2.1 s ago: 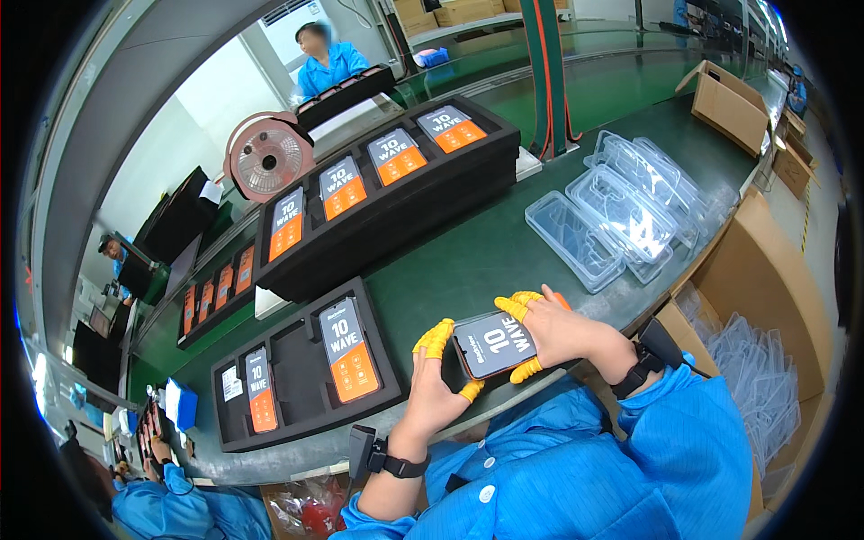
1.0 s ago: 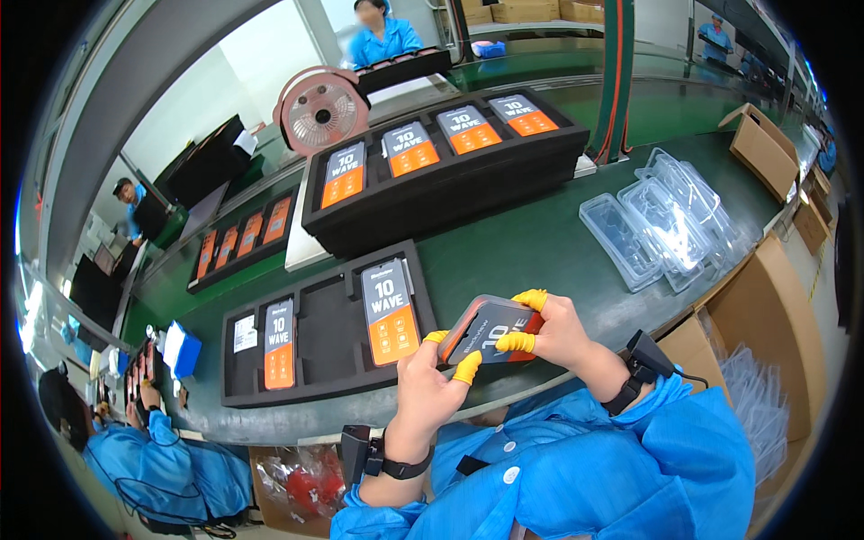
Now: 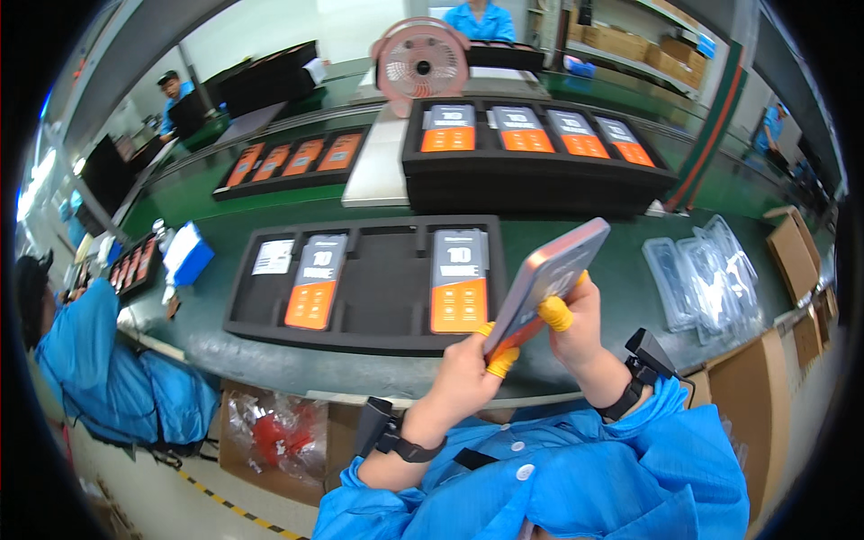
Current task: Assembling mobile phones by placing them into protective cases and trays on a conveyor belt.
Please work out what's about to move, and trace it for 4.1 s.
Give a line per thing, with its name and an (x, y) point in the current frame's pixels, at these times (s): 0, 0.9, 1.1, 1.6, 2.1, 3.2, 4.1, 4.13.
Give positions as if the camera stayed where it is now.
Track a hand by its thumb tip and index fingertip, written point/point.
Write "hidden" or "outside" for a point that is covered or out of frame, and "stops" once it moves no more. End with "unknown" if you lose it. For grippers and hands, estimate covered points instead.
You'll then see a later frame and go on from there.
orange smartphone with 10 WAVE screen film: (544, 288) (305, 261) (252, 274) (265, 278) (197, 229) (455, 116) stops
black foam phone tray: (371, 286) (371, 286) (371, 286) (367, 281) (438, 203) (538, 129) stops
orange smartphone with 10 WAVE screen film: (304, 157) (304, 157) (304, 157) (304, 157) (304, 157) (304, 157) (291, 165) (289, 165)
left hand: (513, 353)/(505, 331) (281, 305)/(291, 290) (231, 293)/(243, 295) (228, 303)/(227, 305) (159, 302)/(169, 280) (327, 191)/(317, 192) (316, 171)/(318, 168) (302, 171)/(306, 169)
right hand: (541, 308)/(542, 269) (513, 301)/(529, 260) (578, 316)/(591, 292) (488, 337)/(508, 296) (647, 289)/(659, 222) (533, 296)/(530, 267) (523, 292)/(515, 272) (522, 291)/(515, 271)

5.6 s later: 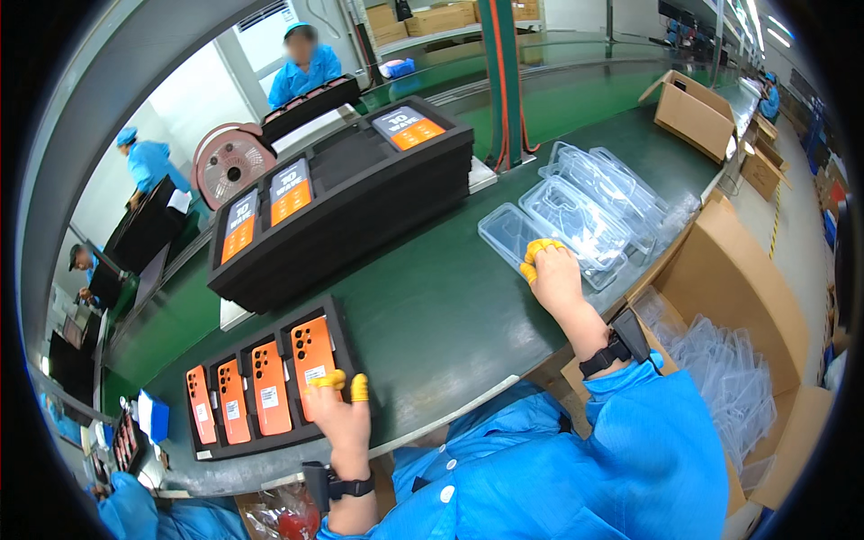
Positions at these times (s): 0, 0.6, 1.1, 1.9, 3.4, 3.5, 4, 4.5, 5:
orange smartphone with 10 WAVE screen film: (315, 364) (320, 366) (320, 366) (320, 366) (313, 358) (307, 361) (414, 324) (464, 348) (433, 344)
orange smartphone with 10 WAVE screen film: (271, 387) (286, 369) stops
clear plastic phone case: (516, 240) (458, 291) (400, 339) (400, 339) (465, 357) (461, 357) (496, 332) (470, 338) (436, 344)
clear plastic phone case: hidden (499, 269) (490, 266) (466, 281) (534, 256) stops
left hand: (354, 380)/(336, 381) (428, 385)/(411, 337) (405, 364)/(368, 333) (473, 316)/(475, 299) (288, 370)/(285, 356) (288, 364)/(287, 357) (390, 352)/(386, 332) (442, 390)/(410, 332) (424, 409)/(361, 337)
right hand: (526, 264)/(533, 251) (451, 354)/(434, 345) (495, 300)/(492, 283) (492, 263)/(513, 198) (466, 332)/(448, 328) (459, 332)/(438, 325) (415, 312)/(409, 305) (462, 375)/(440, 328) (430, 390)/(427, 307)

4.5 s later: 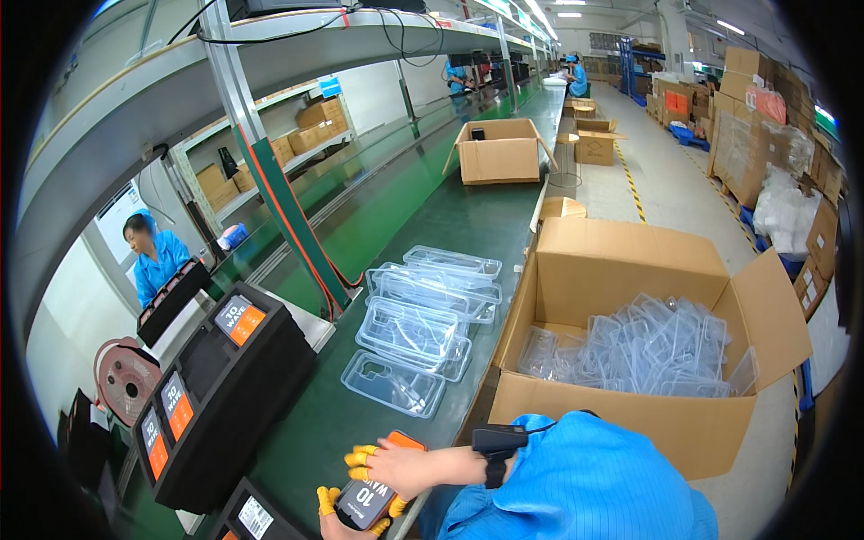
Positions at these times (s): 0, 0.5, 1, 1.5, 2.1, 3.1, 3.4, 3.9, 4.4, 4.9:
orange smartphone with 10 WAVE screen film: (378, 483) (343, 496) (334, 502) (334, 508) (337, 504) (323, 524) (255, 524) (264, 536) stops
clear plastic phone case: (372, 477) (343, 496) (342, 500) (343, 507) (345, 503) (328, 523) hidden hidden hidden hidden
clear plastic phone case: (391, 385) (391, 385) (391, 385) (391, 385) (391, 385) (391, 385) (391, 385) (335, 397) (361, 479) (376, 485)
left hand: (385, 521)/(329, 489) outside/(286, 511) (356, 520)/(327, 514) (353, 528)/(331, 522) (354, 526)/(332, 521) (372, 531)/(369, 525) outside outside outside outside
right hand: (396, 502)/(352, 475) (370, 527)/(326, 467) (369, 529)/(330, 461) (354, 515)/(328, 468) (348, 505)/(328, 475) (340, 529)/(330, 508) (358, 431)/(356, 400) (370, 425)/(360, 413) (381, 459)/(374, 449) (397, 438)/(382, 442)

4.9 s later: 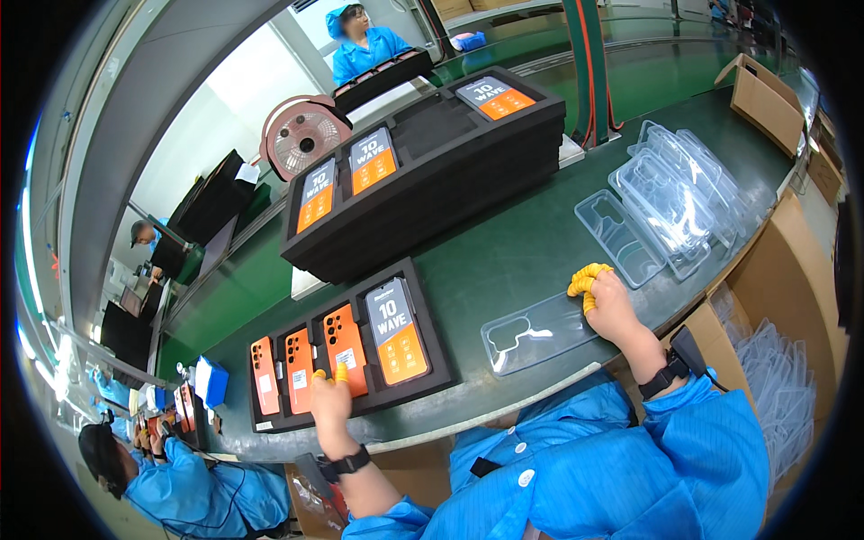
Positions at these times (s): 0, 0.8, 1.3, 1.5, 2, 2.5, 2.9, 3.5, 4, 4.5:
orange smartphone with 10 WAVE screen film: (346, 351) (505, 303) (532, 332) (516, 340) (510, 342) (470, 369) (437, 416) (514, 323) (317, 342) (339, 357)
clear plastic phone case: (540, 332) (553, 336) (530, 334) (515, 339) (510, 341) (471, 369) (437, 416) (511, 325) hidden hidden
clear plastic phone case: (620, 238) (620, 238) (620, 238) (620, 238) (620, 238) (620, 238) (620, 238) (620, 238) (620, 238) (537, 312)
left hand: (346, 368)/(324, 377) (498, 362)/(470, 325) (503, 378)/(475, 320) (507, 394)/(443, 325) (486, 369)/(466, 360) (495, 389)/(489, 366) (464, 392)/(459, 373) (374, 349)/(357, 329) (314, 372)/(316, 358) (302, 375)/(289, 374)
right hand: (587, 297)/(572, 292) (515, 300)/(510, 285) (542, 362)/(528, 288) (522, 364)/(526, 288) (518, 350)/(520, 297) (486, 383)/(488, 352) (451, 407)/(455, 373) (510, 337)/(512, 313) (560, 261)/(575, 226) (563, 327)/(555, 312)

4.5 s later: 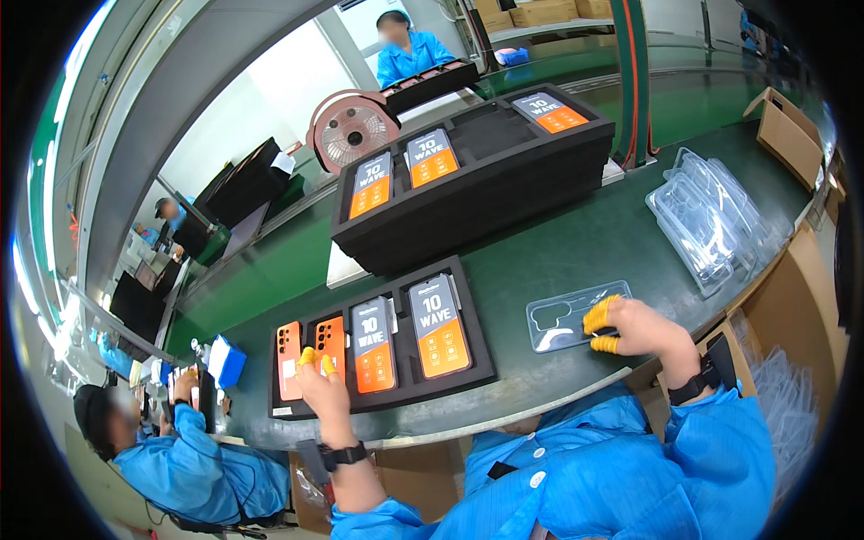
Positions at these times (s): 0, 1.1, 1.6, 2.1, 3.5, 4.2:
orange smartphone with 10 WAVE screen film: (329, 351) (521, 325) (575, 338) (547, 341) (460, 355) (332, 360)
clear plastic phone case: (579, 316) (612, 322) (575, 343) (548, 341) (456, 356) hidden
left hand: (329, 362)/(315, 360) (521, 363)/(501, 331) (552, 376)/(531, 330) (548, 395)/(500, 336) (451, 397)/(449, 383) (304, 374)/(290, 384)
right hand: (599, 334)/(593, 318) (539, 330)/(537, 313) (605, 363)/(591, 320) (551, 372)/(574, 292) (498, 401)/(498, 346) (680, 246)/(693, 219)

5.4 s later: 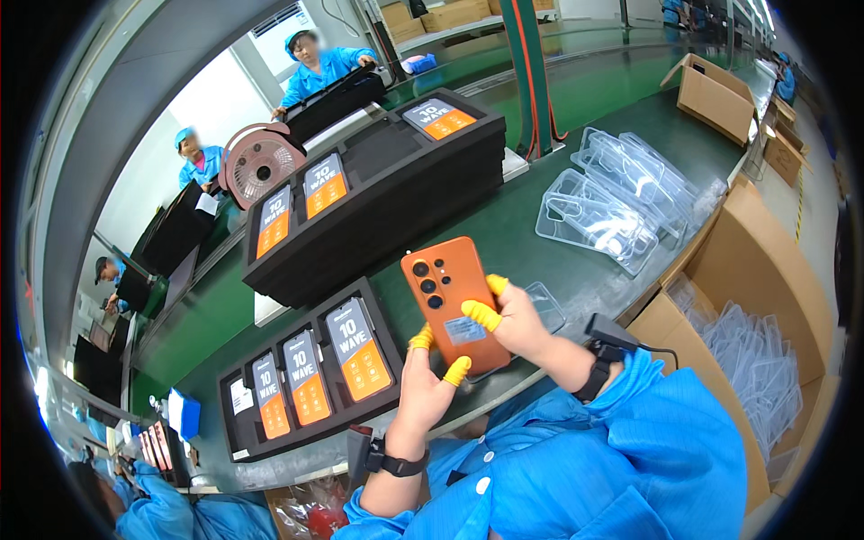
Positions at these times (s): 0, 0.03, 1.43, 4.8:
black foam phone tray: (309, 375) (309, 375) (309, 375) (322, 350)
orange smartphone with 10 WAVE screen film: (270, 396) (270, 396) hidden (269, 375)
orange smartphone with 10 WAVE screen film: (456, 308) (458, 298) (448, 335) hidden
clear plastic phone case: (531, 319) (531, 319) (468, 336) hidden
left hand: (467, 362)/(434, 326) (471, 367)/(434, 327) (426, 360)/(400, 347) (232, 435)/(249, 439)
right hand: (464, 306)/(462, 291) (472, 310)/(469, 293) (455, 341)/(467, 304) (386, 369)/(395, 333)

